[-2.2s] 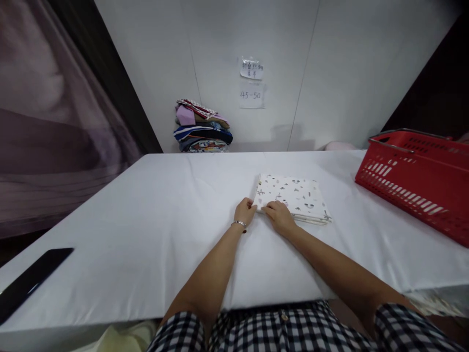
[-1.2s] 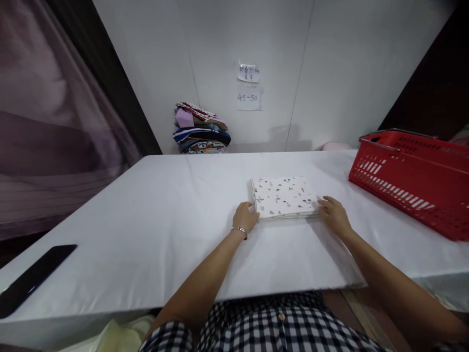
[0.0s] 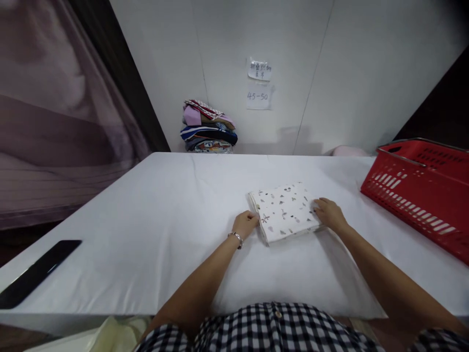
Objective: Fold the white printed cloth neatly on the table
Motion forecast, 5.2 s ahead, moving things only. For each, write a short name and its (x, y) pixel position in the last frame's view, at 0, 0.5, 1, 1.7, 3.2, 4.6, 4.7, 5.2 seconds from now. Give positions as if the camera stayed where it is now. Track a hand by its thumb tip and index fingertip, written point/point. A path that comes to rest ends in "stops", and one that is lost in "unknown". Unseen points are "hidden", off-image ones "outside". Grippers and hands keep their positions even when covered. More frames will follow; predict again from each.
left hand: (258, 217)/(256, 221) (248, 199)/(254, 190) (247, 197)/(256, 194) (248, 207)/(255, 203) (250, 207)/(254, 208) (253, 224)/(257, 225) (253, 224)/(256, 225) (249, 227)/(256, 223)
right hand: (313, 207)/(311, 201) (261, 240)/(255, 229) (264, 241)/(256, 236) (279, 243)/(269, 234) (273, 228)/(273, 231) (287, 243)/(283, 245) (287, 243)/(283, 245) (288, 250)/(277, 241)

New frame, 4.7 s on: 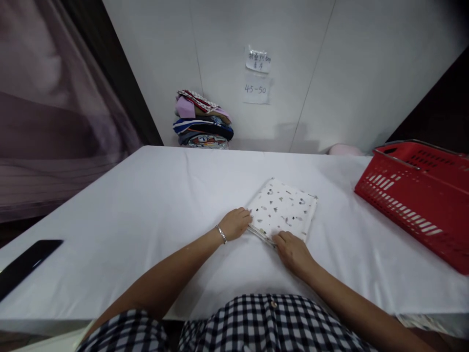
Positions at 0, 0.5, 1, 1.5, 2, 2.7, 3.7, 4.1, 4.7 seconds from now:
left hand: (246, 224)/(250, 225) (242, 228)/(249, 223) (265, 239)/(265, 236) (264, 240)/(266, 239) (273, 231)/(271, 233) (290, 243)/(291, 224) (276, 201)/(275, 200) unknown
right hand: (280, 245)/(276, 246) (281, 252)/(270, 242) (296, 243)/(287, 235) (298, 243)/(290, 238) (308, 223)/(304, 225) (299, 191)/(300, 194) (296, 184)/(298, 189) (297, 183)/(297, 188) (294, 186)/(295, 187)

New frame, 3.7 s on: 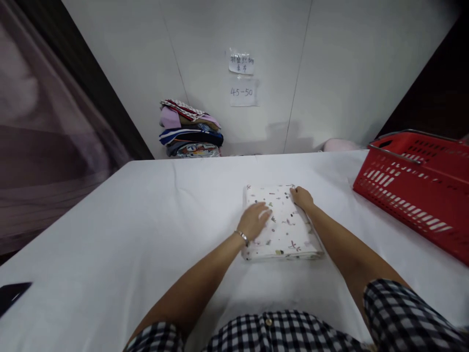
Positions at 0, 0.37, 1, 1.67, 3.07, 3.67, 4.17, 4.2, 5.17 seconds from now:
white printed cloth: (278, 220) (278, 220) (273, 216) (273, 215) (270, 214) (270, 216) stops
right hand: (292, 189)/(294, 193) (292, 188)/(293, 192) (289, 191)/(290, 192) (302, 219)/(301, 221) (282, 233)/(281, 218) (288, 201)/(291, 194) (289, 198)/(290, 197) (288, 196)/(289, 196) (294, 214)/(295, 209)

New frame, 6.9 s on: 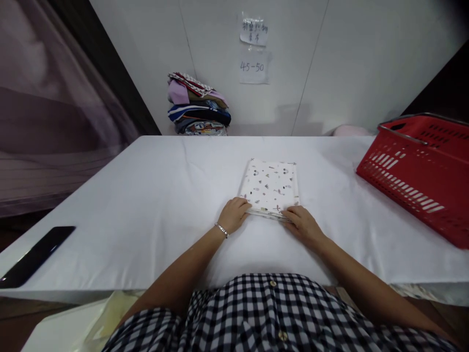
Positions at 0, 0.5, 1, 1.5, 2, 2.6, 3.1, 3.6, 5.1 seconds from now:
white printed cloth: (270, 186) (270, 186) (270, 186) (269, 185) (268, 185) (262, 186) (258, 184) (257, 186) (255, 186)
left hand: (249, 213)/(252, 208) (252, 213)/(254, 207) (254, 214)/(256, 209) (242, 206)/(249, 202) (251, 209)/(256, 206) (241, 210)/(251, 202) (233, 212)/(241, 207) (243, 206)/(245, 204) (248, 211)/(256, 203)
right hand: (286, 221)/(280, 213) (283, 217)/(279, 211) (284, 222)/(278, 214) (283, 223)/(272, 216) (281, 222)/(273, 211) (292, 201)/(283, 191) (307, 202)/(294, 194) (284, 207)/(278, 204) (290, 200)/(282, 195)

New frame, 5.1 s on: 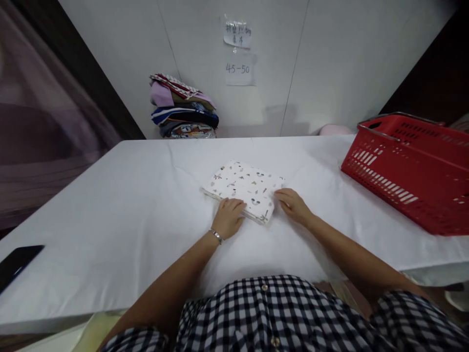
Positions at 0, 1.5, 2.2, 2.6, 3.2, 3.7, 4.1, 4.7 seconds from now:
left hand: (239, 215)/(246, 206) (237, 218)/(241, 216) (234, 221)/(235, 219) (232, 222)/(234, 219) (233, 222)/(236, 219) (236, 221)/(238, 217) (233, 221)/(235, 220) (231, 222)/(235, 215)
right hand: (280, 201)/(272, 197) (283, 198)/(276, 195) (282, 205)/(276, 197) (283, 205)/(275, 196) (277, 205)/(267, 203) (267, 211)/(261, 208) (275, 209)/(269, 208) (279, 210)/(273, 200)

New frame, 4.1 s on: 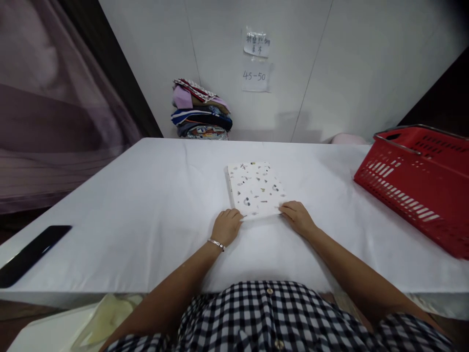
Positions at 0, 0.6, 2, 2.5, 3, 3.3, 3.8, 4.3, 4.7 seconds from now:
left hand: (240, 221)/(243, 220) (239, 221)/(242, 216) (238, 220)/(241, 216) (251, 228)/(248, 225) (246, 226)/(243, 224) (224, 219)/(224, 215) (234, 215)/(232, 211) (229, 207)/(222, 205) (228, 203)/(221, 200)
right hand: (282, 212)/(277, 211) (287, 214)/(282, 204) (252, 229)/(246, 222) (278, 203)/(274, 198) (285, 188)/(288, 181) (285, 205)/(289, 202) (278, 208)/(275, 207) (285, 202)/(284, 194) (284, 197)/(286, 195)

